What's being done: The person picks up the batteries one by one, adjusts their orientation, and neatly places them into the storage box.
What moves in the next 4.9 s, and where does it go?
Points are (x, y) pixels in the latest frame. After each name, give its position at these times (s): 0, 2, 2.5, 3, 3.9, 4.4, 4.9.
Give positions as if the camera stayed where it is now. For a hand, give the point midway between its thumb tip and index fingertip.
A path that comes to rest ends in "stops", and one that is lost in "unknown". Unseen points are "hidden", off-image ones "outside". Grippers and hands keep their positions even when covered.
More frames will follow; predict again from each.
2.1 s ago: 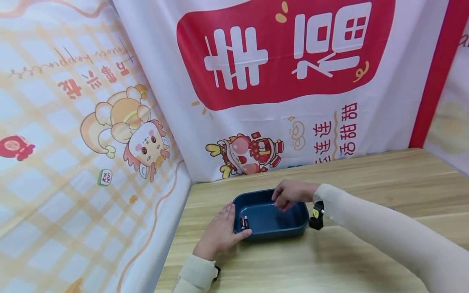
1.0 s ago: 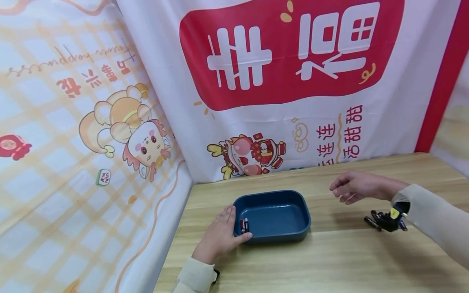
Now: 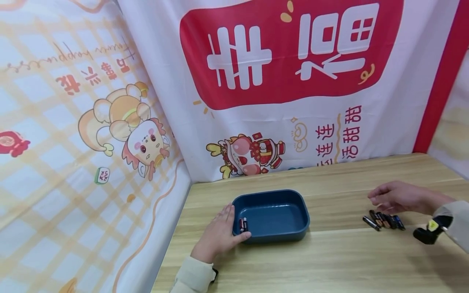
blue battery: (399, 222) hidden hidden (397, 219) (374, 198) (360, 197) (344, 197)

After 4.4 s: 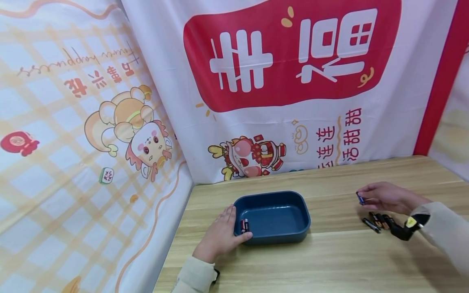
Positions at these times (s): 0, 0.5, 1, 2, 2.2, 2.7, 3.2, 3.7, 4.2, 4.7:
blue battery: (361, 198) (345, 198) (330, 197) (303, 201) (300, 202) (289, 205) (280, 208) (272, 211) (266, 215) (260, 219)
right hand: (353, 195) (338, 194) (324, 192) (297, 194) (293, 196) (283, 199) (273, 201) (265, 203) (259, 208) (255, 211)

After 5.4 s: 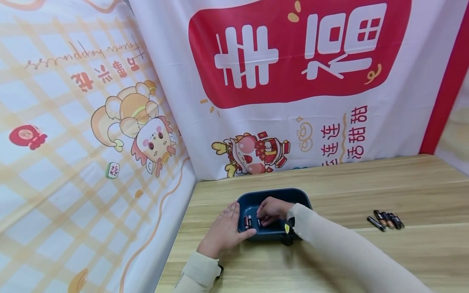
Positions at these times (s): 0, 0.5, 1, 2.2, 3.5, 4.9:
right hand: (253, 215) (251, 217) (250, 218) (254, 215) (286, 203) (371, 196)

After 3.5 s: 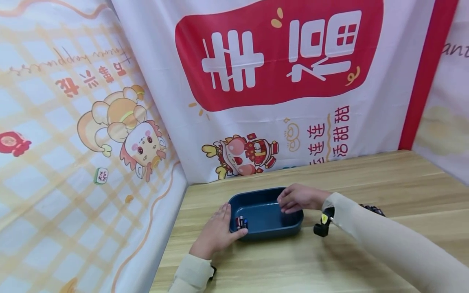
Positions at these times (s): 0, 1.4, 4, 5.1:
black and gold battery: (380, 213) (380, 213) (381, 211) (349, 196)
right hand: (276, 201) (354, 191) (374, 206) (342, 193)

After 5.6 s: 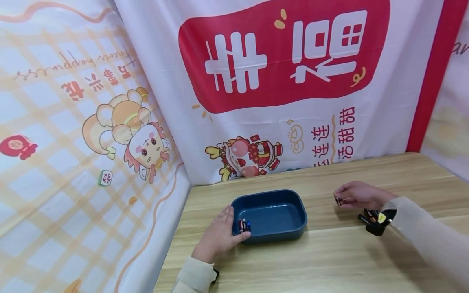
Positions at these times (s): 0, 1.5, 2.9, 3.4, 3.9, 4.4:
black and gold battery: (337, 199) (302, 196) (271, 208) (260, 215) (254, 221) (252, 223)
right hand: (330, 195) (297, 189) (266, 203) (255, 210) (249, 216) (247, 217)

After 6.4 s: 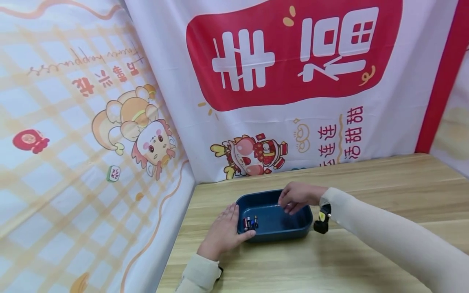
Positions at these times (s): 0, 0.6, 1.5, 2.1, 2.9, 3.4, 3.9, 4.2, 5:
long black battery: (390, 217) (390, 217) (390, 217) (390, 217) (390, 217) (391, 219) (390, 217) (387, 215) (364, 201)
right hand: (275, 203) (308, 187) (354, 183) (375, 200) (384, 210) (383, 213) (382, 212) (382, 212) (358, 198)

